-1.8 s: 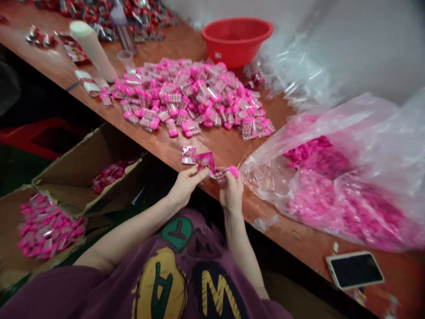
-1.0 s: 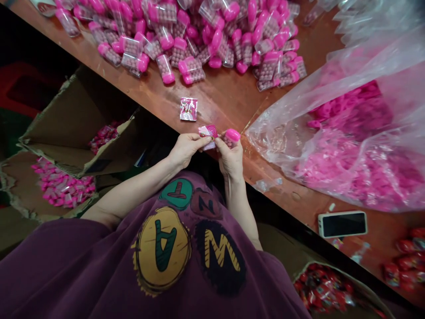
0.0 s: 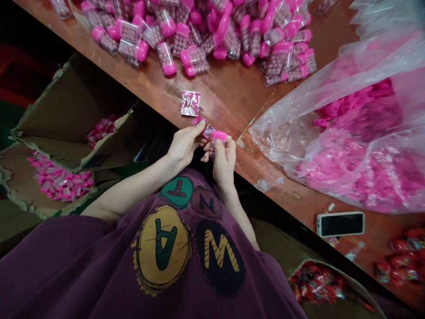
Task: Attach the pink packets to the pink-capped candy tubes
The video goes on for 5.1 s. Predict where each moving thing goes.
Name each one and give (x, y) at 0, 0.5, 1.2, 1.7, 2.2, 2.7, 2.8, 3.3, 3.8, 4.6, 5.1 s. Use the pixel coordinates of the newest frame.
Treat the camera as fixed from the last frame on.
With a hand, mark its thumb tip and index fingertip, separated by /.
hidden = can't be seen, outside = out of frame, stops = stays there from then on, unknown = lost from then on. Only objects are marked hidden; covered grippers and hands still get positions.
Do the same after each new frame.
pink-capped candy tube: (216, 143) (212, 143) (210, 140) (212, 140) (206, 135) (180, 120) (165, 113) hidden hidden hidden hidden
pink printed packet: (202, 127) (202, 120) (206, 125) (208, 122) (206, 124) (178, 116) (163, 109) hidden hidden hidden hidden
pink-capped candy tube: (166, 58) (166, 58) (166, 58) (166, 58) (166, 58) (166, 58) (166, 58) (166, 58) (194, 35) (200, 107) (210, 99)
left hand: (207, 115)/(204, 132) (209, 116)/(205, 135) (221, 131)/(215, 140) (217, 128)/(214, 137) (213, 126)/(206, 140) (182, 115)/(184, 130) (167, 111)/(172, 120) (121, 97)/(129, 100) (189, 98)/(193, 101) (189, 108)/(191, 110) (195, 105)/(193, 112)
right hand: (219, 138)/(219, 140) (214, 137)/(215, 132) (211, 140)/(214, 126) (214, 141)/(217, 129) (209, 142)/(212, 124) (177, 130)/(179, 113) (166, 129)/(167, 110) (178, 58)/(169, 53) (185, 38)/(186, 35) (198, 104)/(195, 105) (200, 101)/(202, 94)

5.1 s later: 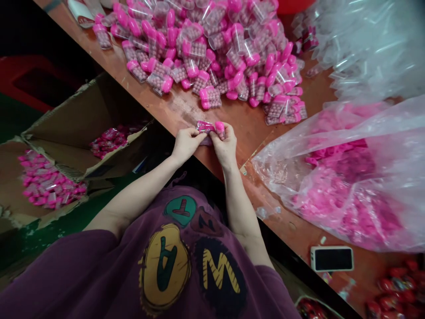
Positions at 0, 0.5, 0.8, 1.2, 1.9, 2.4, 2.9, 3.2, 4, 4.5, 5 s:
stack of pink printed packets: (205, 130) (211, 132) (216, 133) (208, 133) stops
pink-capped candy tube: (220, 130) (234, 129) (234, 129) (221, 129) (238, 152) (241, 153) (232, 166) (235, 167) (239, 168) (228, 168) (221, 168)
left hand: (206, 133)/(203, 139) (208, 129)/(198, 122) (221, 132)/(215, 136) (214, 131)/(205, 139) (223, 149)/(217, 158) (228, 145)/(220, 157) (222, 139)/(215, 153) (225, 144)/(216, 157) (221, 137)/(211, 151) stops
right hand: (211, 131)/(213, 125) (224, 130)/(226, 124) (222, 128)/(226, 122) (218, 131)/(217, 124) (223, 151)/(226, 144) (231, 149)/(234, 145) (235, 163)/(231, 167) (237, 164)/(234, 165) (241, 166)/(235, 169) (229, 165)/(223, 168) (223, 165)/(220, 164)

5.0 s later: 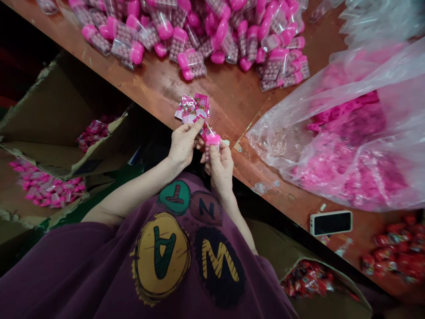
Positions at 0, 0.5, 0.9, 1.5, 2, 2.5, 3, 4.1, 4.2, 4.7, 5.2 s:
pink-capped candy tube: (212, 146) (212, 145) (216, 145) (214, 144) (213, 141) (211, 141) (208, 139) (220, 124) stops
pink printed packet: (206, 129) (205, 123) (207, 122) (209, 124) (212, 125) (210, 125) (206, 124) (220, 124) stops
pink-capped candy tube: (191, 62) (191, 62) (191, 62) (191, 62) (191, 62) (191, 62) (191, 62) (191, 62) (191, 62) (193, 53) (222, 123)
left hand: (205, 113)/(200, 131) (219, 127)/(212, 140) (220, 128)/(217, 140) (221, 132)/(218, 141) (222, 133)/(217, 146) (216, 129)/(213, 141) (214, 129)/(211, 137) (211, 131)/(213, 139) (202, 124)/(205, 128) (192, 121)/(197, 119) (205, 135)/(205, 127)
right hand: (213, 142)/(211, 142) (214, 141)/(213, 130) (207, 147)/(220, 129) (208, 144)/(218, 124) (212, 140)/(219, 122) (208, 150)/(219, 131) (205, 148)/(216, 130) (238, 113)/(241, 104) (224, 92)/(221, 84) (195, 66)/(194, 57) (208, 123)/(219, 122)

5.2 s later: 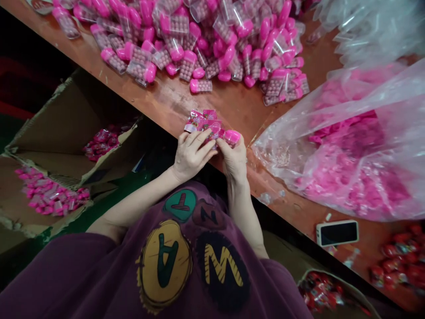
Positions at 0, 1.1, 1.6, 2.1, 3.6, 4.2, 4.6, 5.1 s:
pink-capped candy tube: (230, 138) (247, 155) (239, 162) (241, 156) (222, 164) stops
pink printed packet: (212, 129) (223, 147) (218, 151) (217, 151) (218, 142) stops
left hand: (213, 148)/(213, 141) (224, 156)/(222, 153) (229, 155)/(220, 161) (221, 146)/(213, 157) (223, 141)/(216, 154) (229, 151)/(221, 158) (226, 149)/(221, 154) (225, 152)/(222, 156)
right hand: (216, 137)/(226, 136) (233, 153)/(239, 145) (224, 158)/(230, 151) (232, 152)/(235, 146) (224, 161)/(217, 153) (223, 166)/(227, 148) stops

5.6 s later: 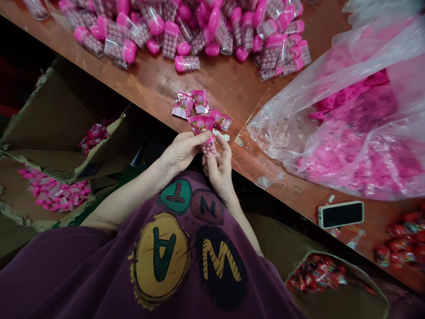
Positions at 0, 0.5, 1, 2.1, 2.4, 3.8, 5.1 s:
pink-capped candy tube: (209, 144) (209, 144) (211, 144) (212, 147) (214, 146) (214, 137) (252, 106)
pink printed packet: (202, 126) (203, 126) (205, 125) (205, 125) (207, 125) (212, 133) (252, 106)
left hand: (215, 130)/(211, 138) (216, 132)/(212, 139) (218, 134)/(215, 140) (216, 131)/(214, 138) (218, 133)/(217, 139) (218, 140)/(211, 157) (201, 135)/(198, 147)
right hand: (208, 152)/(216, 136) (207, 151)/(217, 133) (211, 149)/(217, 133) (206, 155)/(217, 133) (210, 153)/(219, 133) (218, 144)/(218, 127) (207, 152)/(205, 155)

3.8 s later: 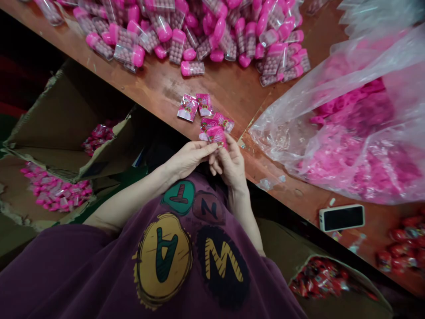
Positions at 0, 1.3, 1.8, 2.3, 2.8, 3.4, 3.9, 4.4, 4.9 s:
pink-capped candy tube: (217, 139) (254, 109) stops
pink printed packet: (215, 135) (254, 109) stops
pink-capped candy tube: (193, 68) (193, 68) (193, 68) (191, 58) (215, 122) (234, 147) (237, 148) (224, 154) (220, 152)
pink printed packet: hidden (207, 140) (201, 124) (166, 108) (192, 126) (212, 139) (215, 136) (211, 133) (210, 131)
left hand: (222, 141)/(215, 158) (205, 136)/(201, 148) (197, 109)/(200, 127) (170, 96)/(169, 112) (200, 121)/(196, 133) (223, 138)/(214, 147) (220, 129)/(212, 143) (216, 124)/(208, 141) (219, 130)/(212, 145)
right hand: (222, 145)/(222, 129) (210, 153)/(208, 156) (211, 125)/(201, 118) (193, 67)/(188, 59) (197, 128)/(208, 123) (220, 141)/(228, 137) (236, 139)/(233, 140) (223, 149)/(224, 148) (222, 146)/(218, 142)

